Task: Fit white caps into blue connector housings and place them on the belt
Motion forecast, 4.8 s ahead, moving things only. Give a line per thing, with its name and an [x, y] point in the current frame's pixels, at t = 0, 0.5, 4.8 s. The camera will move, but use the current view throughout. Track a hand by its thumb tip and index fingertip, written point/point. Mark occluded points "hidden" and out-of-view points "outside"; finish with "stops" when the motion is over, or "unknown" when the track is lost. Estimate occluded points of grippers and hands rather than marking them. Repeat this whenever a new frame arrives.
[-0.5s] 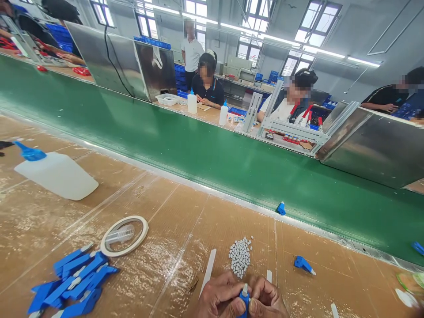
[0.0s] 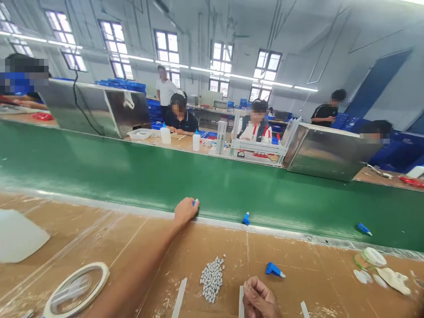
blue connector housing: [195, 203] [102, 200] [102, 200]
blue connector housing: [246, 219] [238, 216] outside
left hand: [201, 201]/[200, 206] [244, 214]/[240, 209] [209, 311]/outside
right hand: [247, 282]/[247, 295] [248, 288]/[246, 298] outside

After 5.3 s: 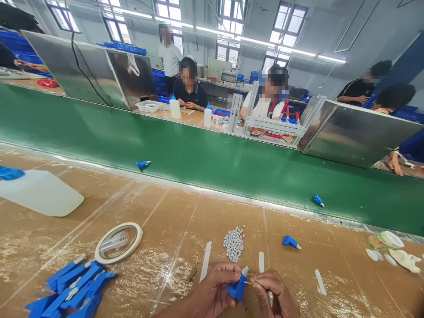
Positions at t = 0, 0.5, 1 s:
blue connector housing: [238, 286] [233, 279] [222, 259]
left hand: [242, 273]/[240, 280] [236, 268]/[233, 273] [226, 250]/[228, 253]

